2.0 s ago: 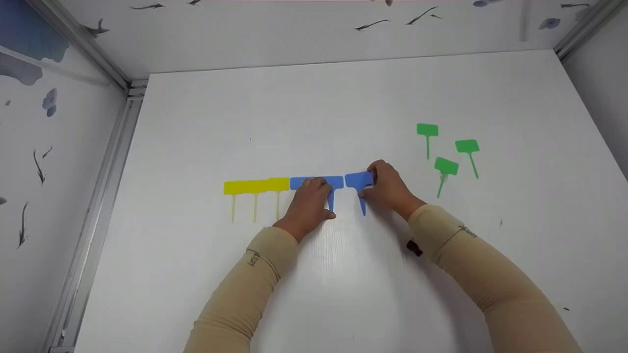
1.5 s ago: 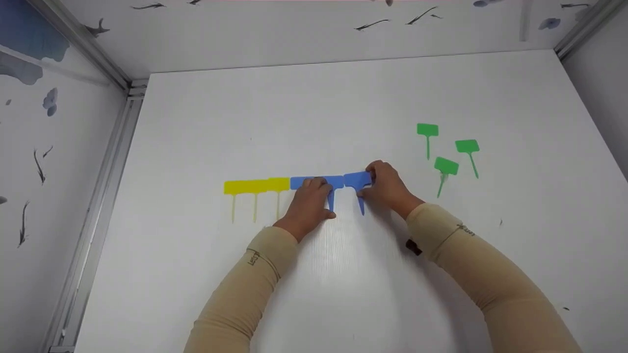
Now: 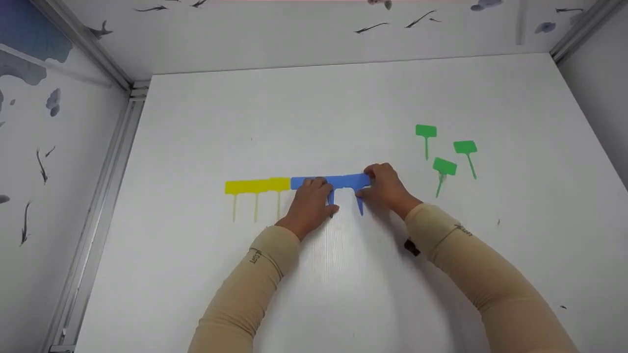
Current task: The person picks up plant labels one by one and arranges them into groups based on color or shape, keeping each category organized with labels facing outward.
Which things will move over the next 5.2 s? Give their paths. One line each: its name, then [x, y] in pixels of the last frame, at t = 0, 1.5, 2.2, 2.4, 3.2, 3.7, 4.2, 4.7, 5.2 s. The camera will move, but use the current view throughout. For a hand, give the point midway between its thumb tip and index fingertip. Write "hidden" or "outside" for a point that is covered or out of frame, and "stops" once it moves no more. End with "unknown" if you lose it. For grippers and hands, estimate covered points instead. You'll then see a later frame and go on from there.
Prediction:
left hand: [341, 197] [360, 194] [366, 196] stops
right hand: [365, 183] [394, 176] [419, 172] [424, 171] [451, 164] [456, 172] [452, 175] stops

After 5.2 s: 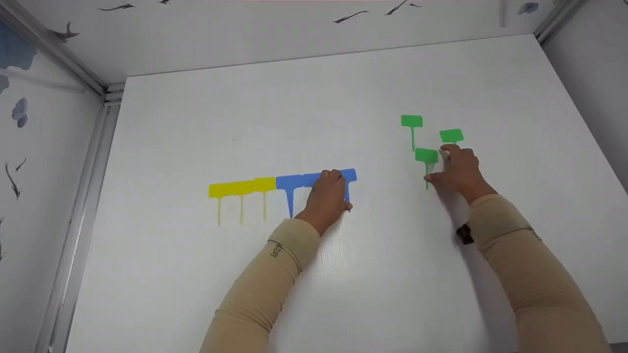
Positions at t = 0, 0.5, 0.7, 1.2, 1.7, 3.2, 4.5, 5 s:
green plant label: [426, 160] [426, 160] [427, 160] [428, 160] [429, 159] [433, 157] [424, 163] [416, 167]
right hand: [436, 163] [433, 164] [434, 164] [434, 164] [435, 163] [438, 157] [431, 164] [422, 168]

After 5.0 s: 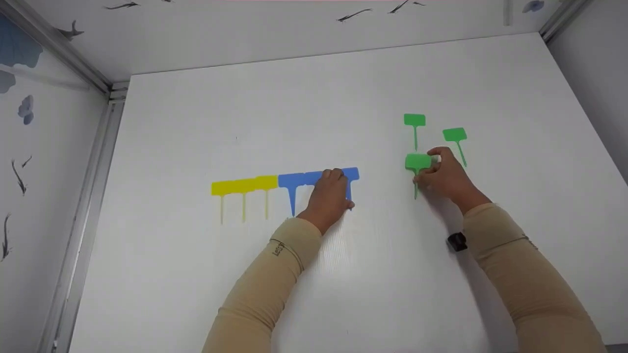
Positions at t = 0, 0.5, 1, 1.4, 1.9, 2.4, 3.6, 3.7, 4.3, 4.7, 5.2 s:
green plant label: [418, 166] [405, 168] [390, 173] [384, 174] [378, 175] [373, 175] stops
right hand: [425, 167] [413, 168] [399, 172] [392, 174] [386, 175] [382, 174] stops

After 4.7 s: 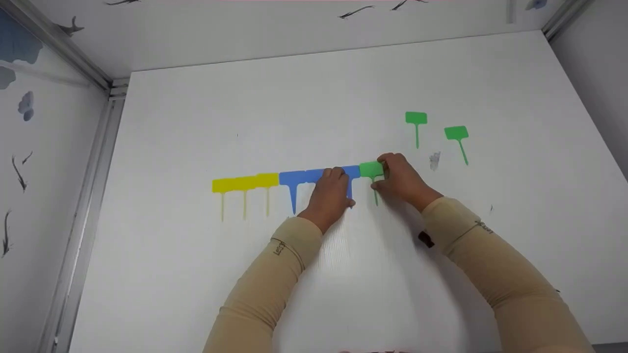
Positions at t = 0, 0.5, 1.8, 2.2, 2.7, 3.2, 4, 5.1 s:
left hand: [355, 190] [355, 190] [355, 190] [355, 189] [356, 189] [363, 190] [378, 190] [381, 192]
right hand: [381, 175] [380, 174] [381, 174] [380, 174] [379, 174] [379, 172] [397, 161] [420, 149]

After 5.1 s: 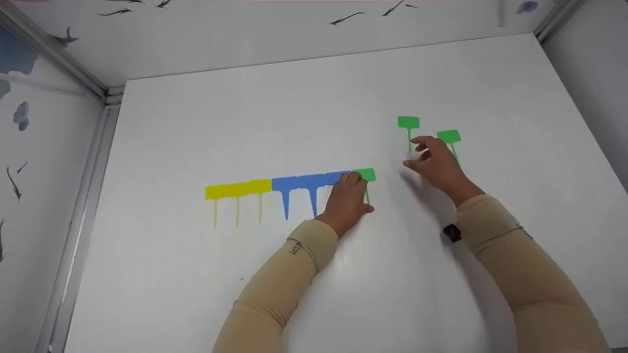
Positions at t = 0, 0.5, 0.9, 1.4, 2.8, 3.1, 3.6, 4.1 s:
right hand: [412, 153] [422, 140] [418, 135] [415, 134] [414, 132] stops

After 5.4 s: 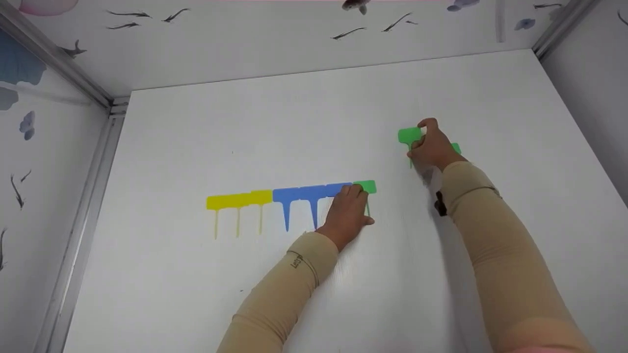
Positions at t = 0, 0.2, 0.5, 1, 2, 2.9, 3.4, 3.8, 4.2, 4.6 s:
green plant label: [410, 140] [410, 140] [411, 141] [410, 145] [406, 167] [392, 181] [389, 185] stops
right hand: [417, 141] [417, 141] [419, 141] [419, 144] [414, 167] [402, 182] [400, 185] [398, 187] stops

